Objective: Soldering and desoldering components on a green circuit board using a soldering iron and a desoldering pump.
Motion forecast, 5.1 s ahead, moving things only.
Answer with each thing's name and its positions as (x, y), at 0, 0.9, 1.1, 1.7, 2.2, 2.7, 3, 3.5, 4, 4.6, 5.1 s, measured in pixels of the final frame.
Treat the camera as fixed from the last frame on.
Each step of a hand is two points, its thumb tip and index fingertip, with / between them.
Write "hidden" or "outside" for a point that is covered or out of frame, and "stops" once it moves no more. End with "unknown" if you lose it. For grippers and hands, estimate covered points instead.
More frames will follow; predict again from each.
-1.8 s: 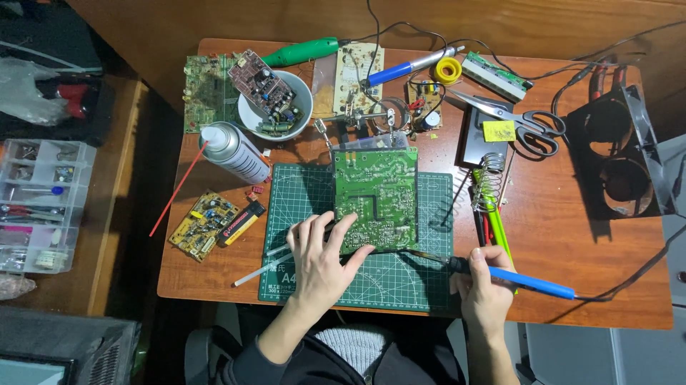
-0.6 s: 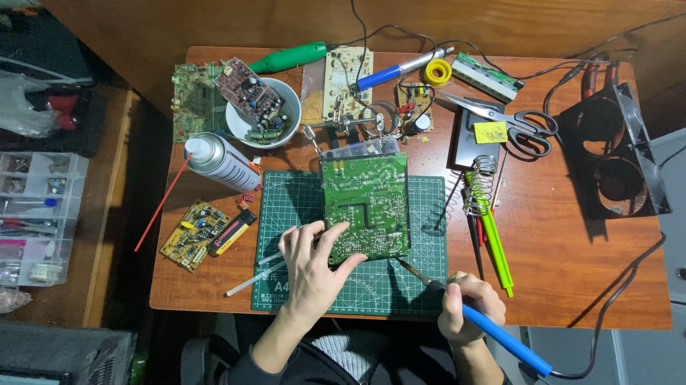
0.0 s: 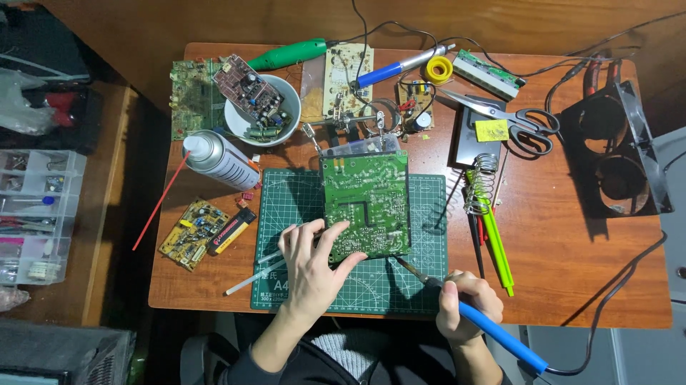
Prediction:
blue-handled soldering iron: (467, 311) (465, 314) (467, 318) (462, 319) stops
right hand: (449, 281)/(450, 293) (446, 287)/(446, 294) (449, 290)/(449, 296) (443, 289)/(444, 296) (447, 290)/(447, 296) (446, 290)/(448, 297) (446, 290)/(446, 295) (444, 295)/(446, 304) (441, 292)/(443, 302) (444, 292)/(448, 303) (447, 293)/(450, 303)

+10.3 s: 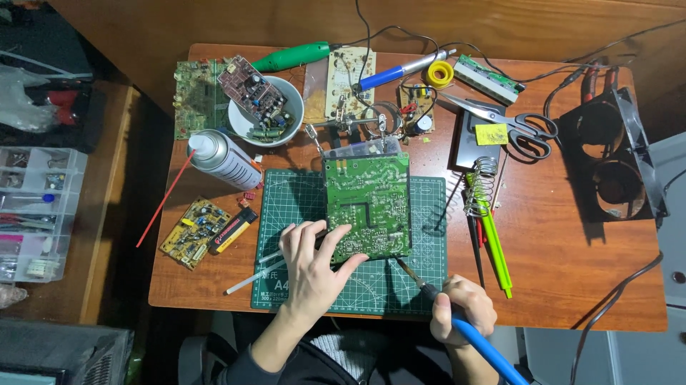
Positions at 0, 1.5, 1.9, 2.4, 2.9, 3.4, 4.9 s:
left hand: (367, 256)/(346, 227) (368, 255)/(345, 228) (367, 255)/(345, 229) (368, 255)/(345, 228) (368, 254)/(345, 229) (368, 255)/(345, 228) (373, 260)/(354, 243)

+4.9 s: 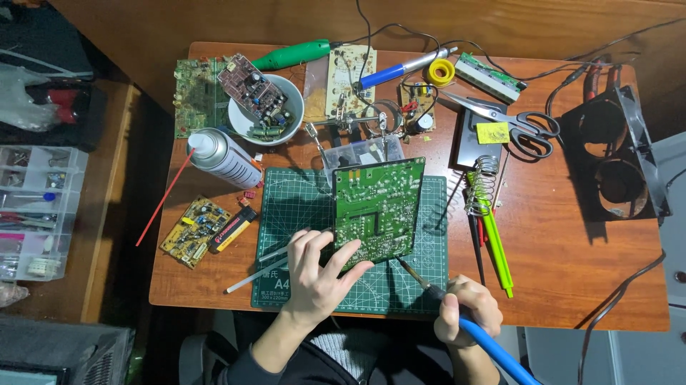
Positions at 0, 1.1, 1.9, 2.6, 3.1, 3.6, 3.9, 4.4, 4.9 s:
left hand: (373, 259)/(354, 242) (366, 255)/(344, 226) (367, 251)/(350, 223) (370, 255)/(352, 223) (372, 259)/(354, 224) (369, 256)/(357, 226) stops

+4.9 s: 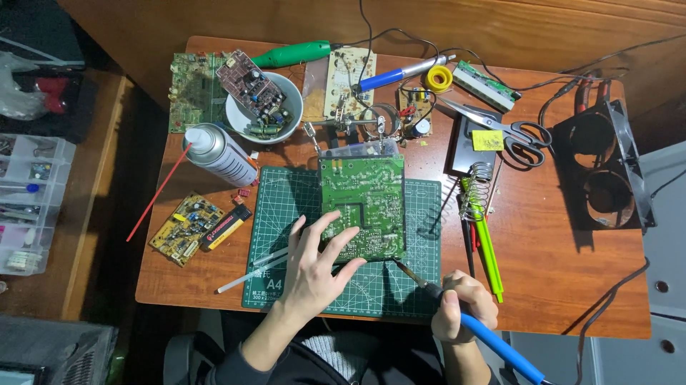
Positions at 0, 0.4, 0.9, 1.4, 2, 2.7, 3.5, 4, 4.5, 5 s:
blue-handled soldering iron: (466, 320) (465, 317) (466, 318) (466, 319) (467, 321) (460, 327) (455, 327) stops
left hand: (364, 258)/(354, 230) (365, 258)/(355, 229) (364, 258)/(354, 229) (363, 258)/(353, 228) (364, 261)/(333, 214) (369, 262)/(350, 234) stops
right hand: (449, 292)/(449, 300) (448, 289)/(446, 296) (447, 289)/(446, 297) (447, 289)/(445, 297) (450, 293)/(450, 300) (443, 298)/(443, 307) (438, 301)/(439, 308) stops

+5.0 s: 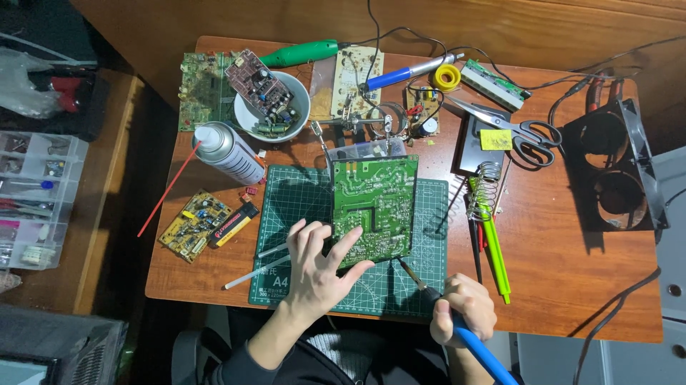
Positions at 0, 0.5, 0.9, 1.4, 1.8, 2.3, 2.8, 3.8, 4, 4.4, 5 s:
blue-handled soldering iron: (459, 327) (468, 324) (466, 322) (468, 324) (470, 323) (468, 317) (468, 314) (474, 329) (472, 331) (453, 327) (457, 329)
left hand: (374, 260)/(356, 231) (370, 258)/(348, 217) stops
right hand: (441, 301)/(442, 310) (451, 294)/(450, 302) (446, 292)/(446, 299) (449, 293)/(448, 301) (453, 293)/(452, 299) (450, 290)/(449, 296) (451, 285)/(450, 295) (461, 302)/(460, 310) (458, 304)/(456, 311) (432, 304)/(437, 313) (442, 306)/(444, 313)

